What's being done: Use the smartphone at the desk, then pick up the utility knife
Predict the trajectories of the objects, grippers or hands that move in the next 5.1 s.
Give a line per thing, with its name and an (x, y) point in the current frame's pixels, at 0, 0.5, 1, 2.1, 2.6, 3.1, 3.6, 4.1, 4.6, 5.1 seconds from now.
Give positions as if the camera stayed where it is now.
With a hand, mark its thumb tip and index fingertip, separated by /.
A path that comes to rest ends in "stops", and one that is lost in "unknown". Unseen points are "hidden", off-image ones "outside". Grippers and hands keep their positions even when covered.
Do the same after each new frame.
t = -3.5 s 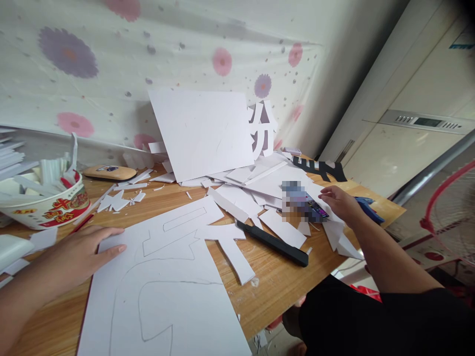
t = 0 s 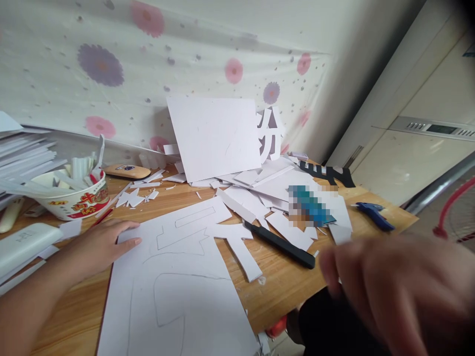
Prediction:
left hand: (137, 235)/(136, 226) (138, 235)/(136, 226) (137, 236)/(136, 226) (137, 235)/(137, 225) (139, 235)/(139, 224) (146, 238)/(148, 225) (143, 234)/(143, 223) stops

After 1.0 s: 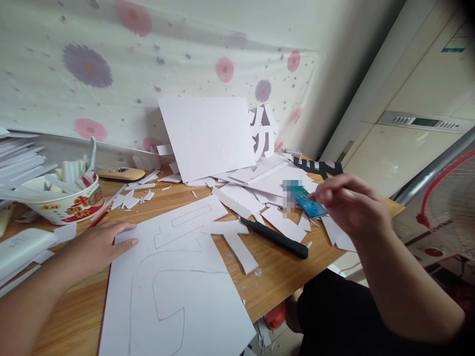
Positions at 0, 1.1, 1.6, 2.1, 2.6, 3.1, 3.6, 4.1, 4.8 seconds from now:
left hand: (134, 237)/(133, 227) (134, 236)/(134, 226) (136, 236)/(136, 226) (144, 239)/(145, 226) (140, 234)/(141, 225) stops
right hand: (328, 189)/(321, 190) (320, 199)/(313, 195) (274, 218)/(269, 215) (264, 238)/(259, 224) (318, 197)/(314, 195) (313, 197)/(309, 195) (319, 199)/(314, 197) (314, 199)/(309, 194) (320, 204)/(316, 204)

